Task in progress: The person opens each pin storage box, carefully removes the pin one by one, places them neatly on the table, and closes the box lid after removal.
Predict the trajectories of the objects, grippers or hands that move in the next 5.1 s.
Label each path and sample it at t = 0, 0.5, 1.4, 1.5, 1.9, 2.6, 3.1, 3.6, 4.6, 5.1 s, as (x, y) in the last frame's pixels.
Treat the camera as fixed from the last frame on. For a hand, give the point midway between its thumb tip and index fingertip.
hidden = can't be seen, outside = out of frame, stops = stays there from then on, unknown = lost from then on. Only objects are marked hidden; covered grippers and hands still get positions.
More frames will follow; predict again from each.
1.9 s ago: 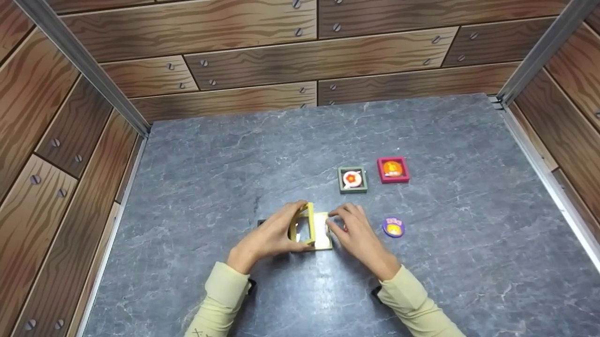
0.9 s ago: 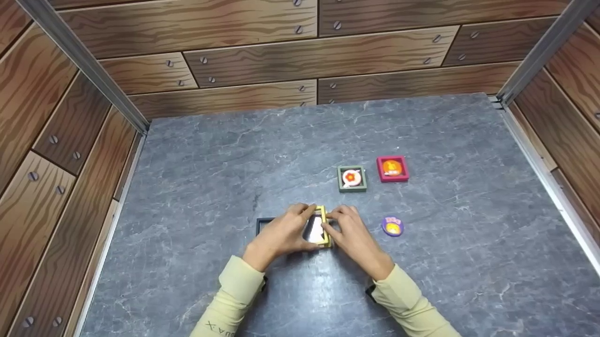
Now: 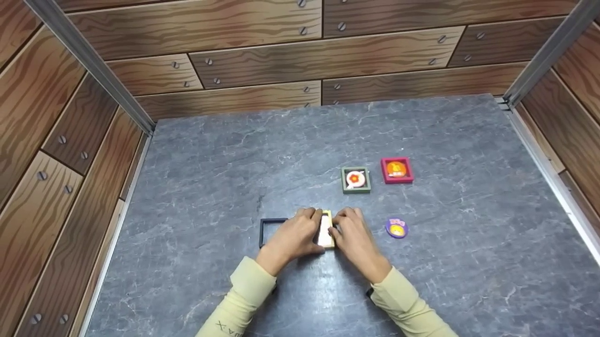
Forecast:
green square pin box: (355, 180) (355, 180) (355, 180) (355, 180) (355, 180) (355, 180) (361, 180) (364, 181) (357, 188) (345, 196)
white round pin with red flower: (355, 179) (355, 179) (355, 179) (355, 179) (355, 179) (355, 179) (360, 180) (359, 182) (355, 188) (342, 196)
left hand: (331, 232) (330, 235) (335, 230) (333, 228) (339, 219) (361, 192) (367, 188) (368, 187) (365, 193) (355, 203)
right hand: (339, 228) (340, 230) (341, 226) (342, 225) (355, 214) (373, 198) (372, 194) (372, 194) (372, 195) (365, 199)

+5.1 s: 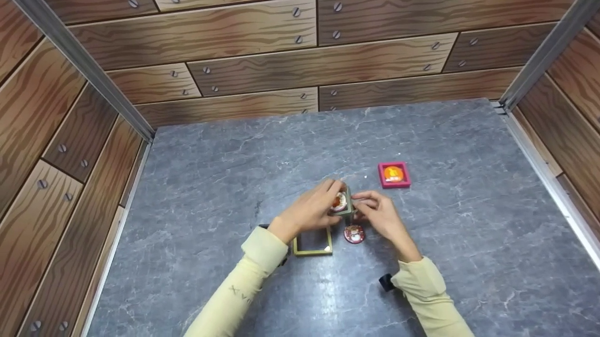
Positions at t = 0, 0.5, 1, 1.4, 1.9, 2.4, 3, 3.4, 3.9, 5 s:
green square pin box: (342, 201) (330, 218) (323, 235) (323, 241) (326, 242) (321, 246) (299, 261) (288, 275) (274, 284) (262, 284)
white round pin with red flower: (338, 201) (327, 218) (319, 236) (321, 242) (323, 243) (317, 247) (296, 261) (283, 275) (276, 283) (265, 282)
left hand: (352, 208) (340, 224) (334, 241) (335, 247) (336, 248) (330, 250) (309, 263) (295, 272) (277, 277) (260, 282)
right hand: (362, 204) (347, 216) (337, 225) (335, 232) (341, 237) (337, 240) (317, 256) (303, 277) (294, 285) (287, 284)

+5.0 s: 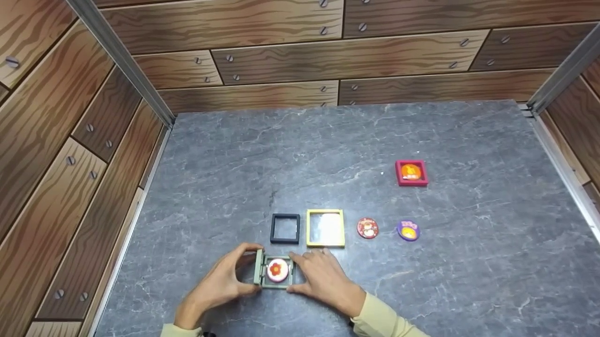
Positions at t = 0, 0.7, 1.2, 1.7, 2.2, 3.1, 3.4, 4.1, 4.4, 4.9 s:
white round pin with red flower: (277, 270) (275, 270) (272, 273) (277, 272) (299, 272) (331, 273) (340, 274) (364, 269) (377, 268) (399, 265)
right hand: (298, 273) (284, 272) (283, 276) (285, 276) (303, 274) (334, 276) (343, 276) (365, 272) (377, 272) (398, 269)

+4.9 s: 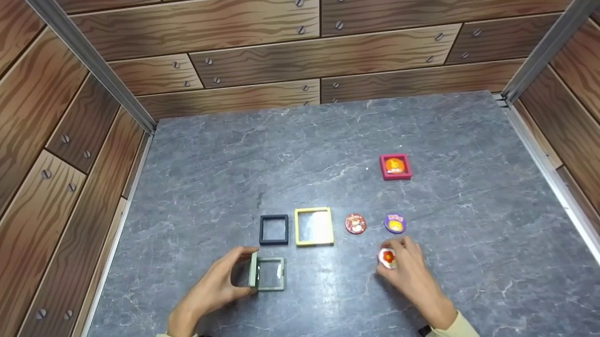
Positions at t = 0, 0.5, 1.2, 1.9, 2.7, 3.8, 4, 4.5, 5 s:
white round pin with red flower: (387, 257) (398, 258) stops
left hand: (267, 272) (267, 272) (267, 272) (267, 272) (266, 272) (275, 270) (278, 272) (282, 271) (283, 272)
right hand: (387, 261) (396, 261) (396, 260) (382, 252) (319, 264) (279, 264) (280, 266) (287, 267) (291, 269)

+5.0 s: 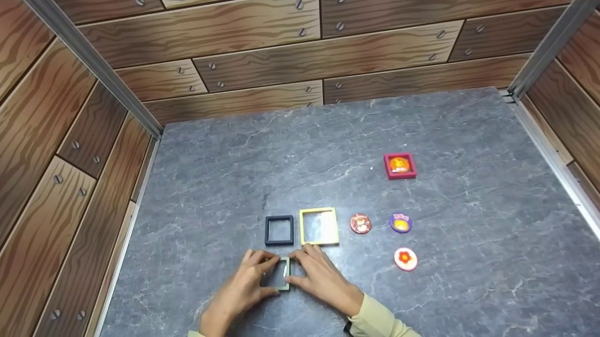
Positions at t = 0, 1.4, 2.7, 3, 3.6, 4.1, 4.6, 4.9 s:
green square pin box: (277, 273) (301, 255) stops
left hand: (289, 273) (305, 263) (358, 236) (367, 225) (385, 205) (402, 194) (408, 180) (410, 176)
right hand: (296, 270) (310, 265) (374, 235) (387, 225) (405, 212) (414, 205) (416, 199) (418, 195)

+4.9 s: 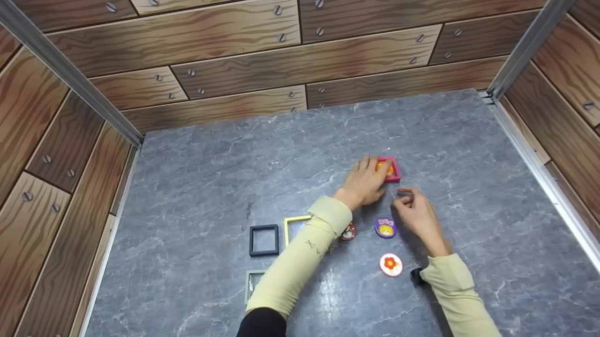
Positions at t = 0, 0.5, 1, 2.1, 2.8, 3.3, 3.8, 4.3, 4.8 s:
pink square box with orange pin: (386, 169) (386, 169) (388, 169) (387, 180) (381, 194) (373, 207) (371, 224) (367, 236) (366, 238)
left hand: (394, 180) (396, 177) (399, 174) (396, 182) (392, 196) (385, 210) (382, 226) (381, 238) (379, 242)
right hand: (402, 199) (405, 193) (404, 190) (402, 194) (398, 201) (391, 210) (388, 216) (384, 225) (379, 230)

